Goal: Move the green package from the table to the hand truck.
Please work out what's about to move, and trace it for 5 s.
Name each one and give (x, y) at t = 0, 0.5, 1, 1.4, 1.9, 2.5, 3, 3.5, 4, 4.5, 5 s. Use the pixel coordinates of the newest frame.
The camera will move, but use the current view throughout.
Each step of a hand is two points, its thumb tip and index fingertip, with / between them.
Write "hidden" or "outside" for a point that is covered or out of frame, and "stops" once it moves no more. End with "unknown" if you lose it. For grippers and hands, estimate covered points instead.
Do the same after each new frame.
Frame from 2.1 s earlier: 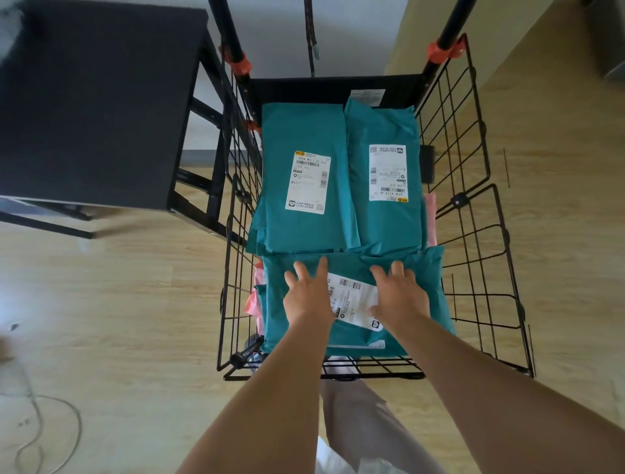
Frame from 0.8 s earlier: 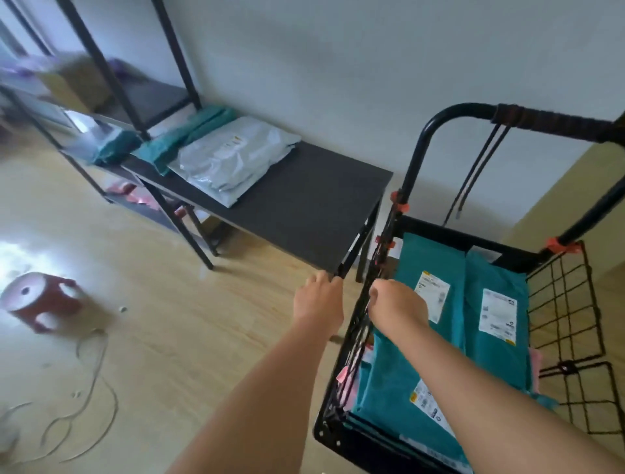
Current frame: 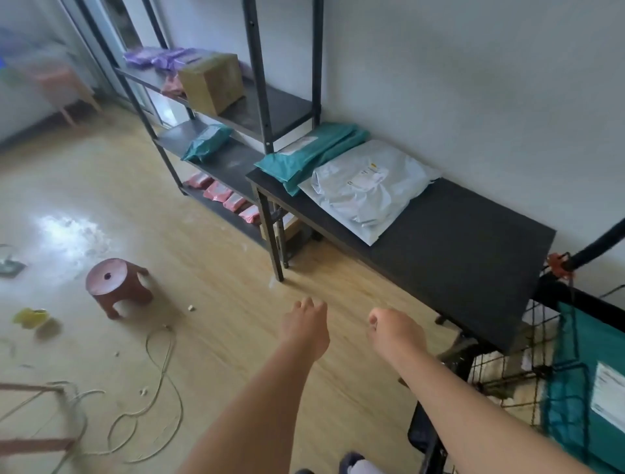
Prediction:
green package with yellow-marked label: (306, 150) (306, 150) (306, 150) (306, 150) (306, 150) (310, 154) (318, 151) (356, 156) (435, 236) (538, 341) outside
left hand: (318, 320)/(324, 302) (308, 229)/(312, 220) (305, 177)/(307, 171) (304, 142)/(302, 140) (312, 145)/(303, 140) (315, 141)/(303, 140) (314, 125)/(305, 134) (355, 124)/(347, 138) (436, 190)/(423, 202) (552, 295)/(532, 286) outside
right hand: (375, 323)/(369, 318) (349, 223)/(347, 224) (340, 168)/(337, 171) (327, 140)/(329, 141) (332, 140)/(341, 143) (321, 139)/(322, 143) (336, 140)/(337, 146) (385, 136)/(380, 148) (474, 229)/(469, 230) (599, 353)/(594, 354) outside

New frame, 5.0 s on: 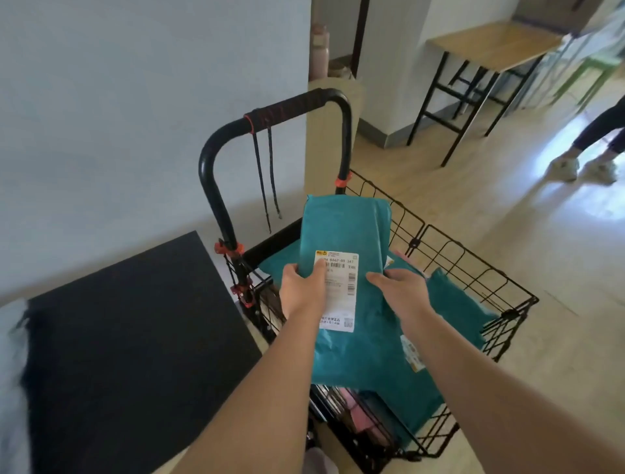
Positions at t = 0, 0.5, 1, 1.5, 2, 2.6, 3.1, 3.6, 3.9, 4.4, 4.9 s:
green package with yellow-marked label: (349, 291) (348, 260) (326, 286) stops
left hand: (317, 258)/(303, 265) (331, 256)/(303, 258) (339, 297)/(298, 281) (334, 307)/(298, 283) (335, 308)/(300, 286) (332, 300)/(316, 283) (269, 353)/(261, 335) outside outside outside outside
right hand: (367, 272)/(370, 278) (368, 259)/(374, 239) (347, 289)/(343, 268) (342, 299)/(339, 279) (346, 300)/(342, 279) (353, 278)/(341, 270) (300, 316)/(295, 320) (136, 472)/(131, 465) outside outside outside

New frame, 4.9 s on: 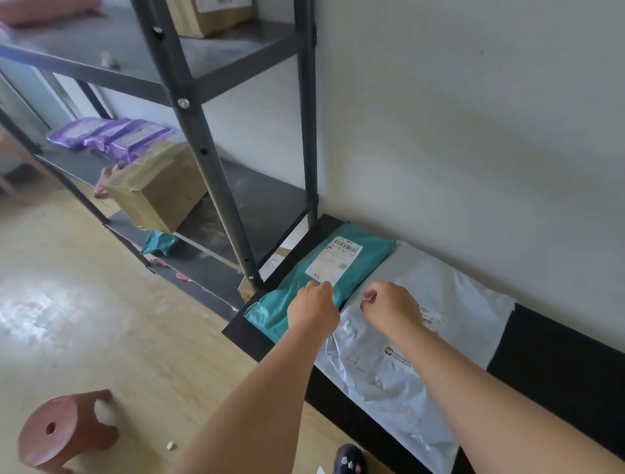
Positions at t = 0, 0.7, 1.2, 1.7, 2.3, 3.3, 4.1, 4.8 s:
narrow green package with white label: (320, 279) (329, 291) (328, 289) (335, 265) (438, 305) outside hidden outside
left hand: (323, 301)/(329, 289) (331, 260)/(309, 249) (332, 247)/(308, 246) (337, 209)/(323, 218) (454, 236)/(430, 243) outside unknown
right hand: (365, 298)/(365, 290) (360, 275)/(357, 284) (347, 265)/(350, 269) (354, 232)/(356, 243) (472, 282)/(472, 289) outside unknown

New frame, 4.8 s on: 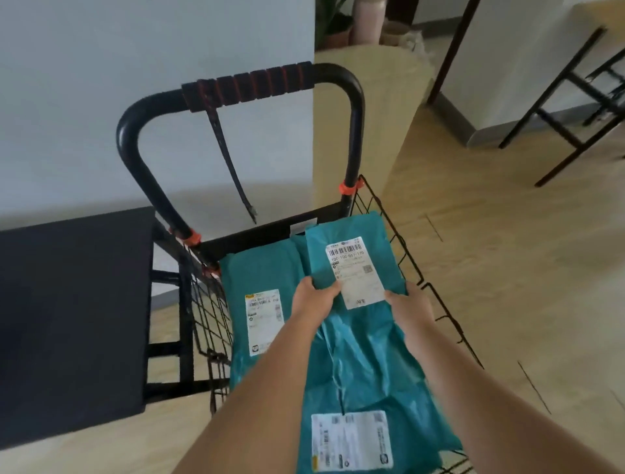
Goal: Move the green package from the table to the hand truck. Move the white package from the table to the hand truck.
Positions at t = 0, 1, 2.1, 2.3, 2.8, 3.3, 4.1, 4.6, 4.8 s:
narrow green package with white label: (363, 303) (342, 284) stops
left hand: (341, 280)/(325, 279) (307, 305)/(286, 277) (298, 308)/(275, 283) (288, 311)/(273, 287) (237, 335)/(236, 319) (118, 402)/(125, 383) outside outside outside
right hand: (388, 291)/(385, 281) (312, 307)/(313, 271) (312, 301)/(308, 272) (314, 301)/(312, 283) (278, 307)/(283, 314) (175, 366)/(181, 373) outside outside outside

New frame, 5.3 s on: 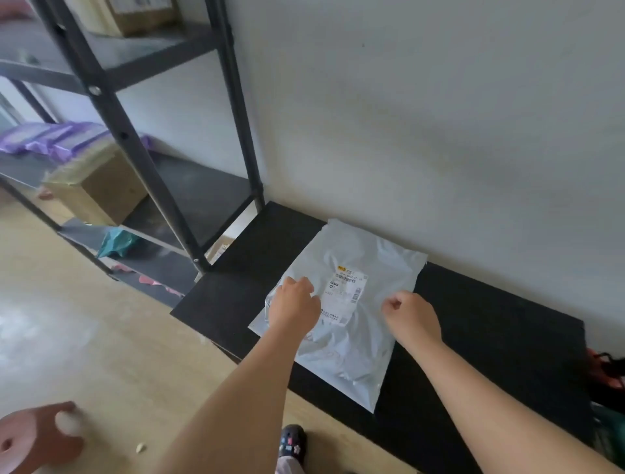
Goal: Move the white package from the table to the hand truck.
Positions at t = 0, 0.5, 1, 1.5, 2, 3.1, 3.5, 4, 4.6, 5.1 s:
white package with red handwriting: (344, 303) (344, 303) (349, 309) (353, 308) (380, 317) outside outside outside outside outside
left hand: (310, 290)/(310, 284) (318, 264)/(319, 244) (323, 270)/(306, 251) (326, 264)/(314, 260) (343, 254)/(341, 263) (506, 395)/(501, 409) outside outside outside outside
right hand: (388, 300)/(386, 311) (387, 286)/(404, 280) (379, 298)/(409, 302) (395, 302)/(403, 305) (445, 326)/(440, 327) outside outside outside outside outside

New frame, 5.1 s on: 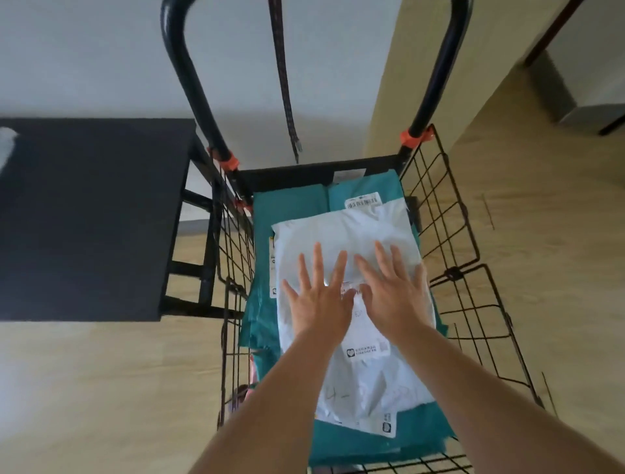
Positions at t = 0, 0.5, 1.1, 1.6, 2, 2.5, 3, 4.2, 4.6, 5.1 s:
left hand: (354, 286)/(342, 249) (351, 297)/(335, 263) (327, 293)/(317, 258) (234, 306)/(221, 272) (76, 339)/(60, 299) outside outside outside outside outside
right hand: (363, 283)/(360, 253) (356, 295)/(359, 264) (356, 290)/(354, 261) (281, 284)/(283, 263) (133, 317)/(146, 295) outside outside outside outside outside

